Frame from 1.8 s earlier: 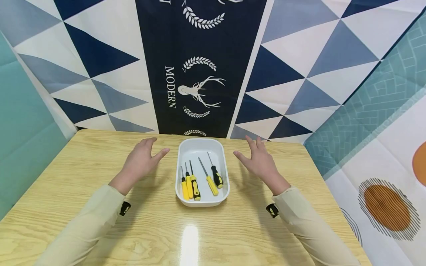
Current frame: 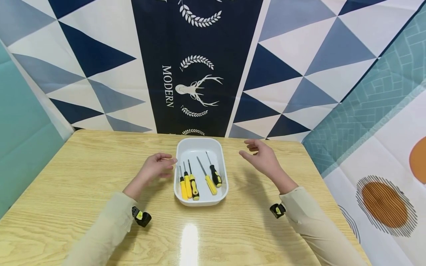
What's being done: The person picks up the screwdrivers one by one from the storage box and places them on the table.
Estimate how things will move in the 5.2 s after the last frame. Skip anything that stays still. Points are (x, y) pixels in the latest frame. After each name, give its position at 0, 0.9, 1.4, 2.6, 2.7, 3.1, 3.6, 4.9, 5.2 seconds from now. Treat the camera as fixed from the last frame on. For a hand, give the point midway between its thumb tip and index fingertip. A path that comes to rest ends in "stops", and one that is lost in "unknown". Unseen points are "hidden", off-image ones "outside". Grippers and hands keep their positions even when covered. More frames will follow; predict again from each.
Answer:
right hand: (249, 147) (244, 149) (240, 151) (227, 160) (226, 161) (222, 163) (218, 164) (210, 169) (208, 170)

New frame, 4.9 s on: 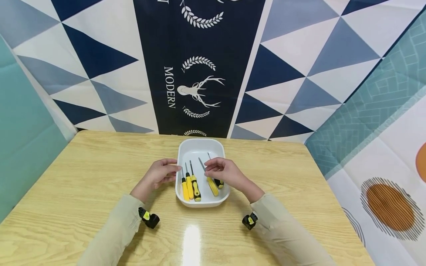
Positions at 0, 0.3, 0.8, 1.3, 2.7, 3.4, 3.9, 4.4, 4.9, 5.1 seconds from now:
right hand: (212, 170) (210, 171) (207, 174) (205, 174) (202, 180) (201, 181) (201, 182) (201, 187) stops

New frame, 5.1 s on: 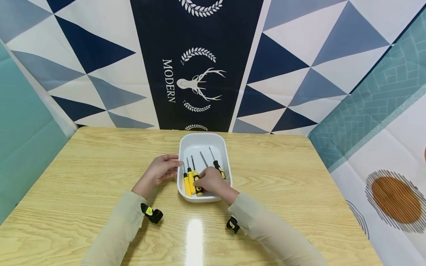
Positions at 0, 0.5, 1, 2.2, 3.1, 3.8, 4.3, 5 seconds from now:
yellow and black screwdriver: (196, 178) (197, 178) (198, 176) (195, 174) (198, 168) (201, 165) (202, 163) (210, 161)
right hand: (203, 183) (204, 183) (205, 182) (203, 179) (206, 173) (208, 170) (210, 169) (217, 166)

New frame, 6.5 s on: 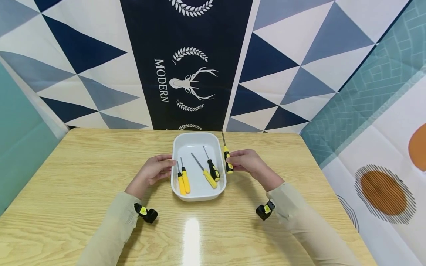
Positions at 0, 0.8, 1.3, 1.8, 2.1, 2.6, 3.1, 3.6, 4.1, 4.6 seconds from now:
yellow and black screwdriver: (227, 154) (235, 156) (237, 159) (240, 160) (240, 162) (240, 164) stops
right hand: (234, 158) (243, 161) (245, 163) (247, 164) (247, 166) (247, 168) stops

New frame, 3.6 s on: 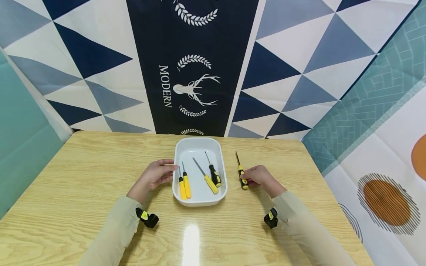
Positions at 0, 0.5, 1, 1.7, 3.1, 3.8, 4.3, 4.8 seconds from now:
right hand: (249, 176) (248, 176) (249, 176) (255, 169) (254, 160) (251, 157) (248, 157) (245, 158)

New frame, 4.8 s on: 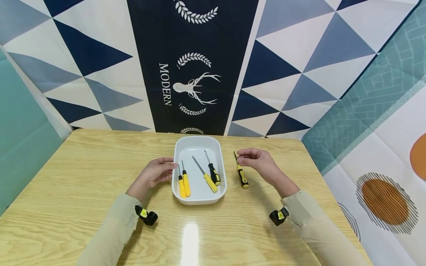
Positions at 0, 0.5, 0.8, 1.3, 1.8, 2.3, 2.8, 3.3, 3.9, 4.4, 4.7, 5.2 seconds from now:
right hand: (245, 157) (240, 158) (239, 158) (236, 159) (233, 160) (230, 162) (227, 162) (224, 163) (220, 164) (218, 166) (215, 167) (212, 168)

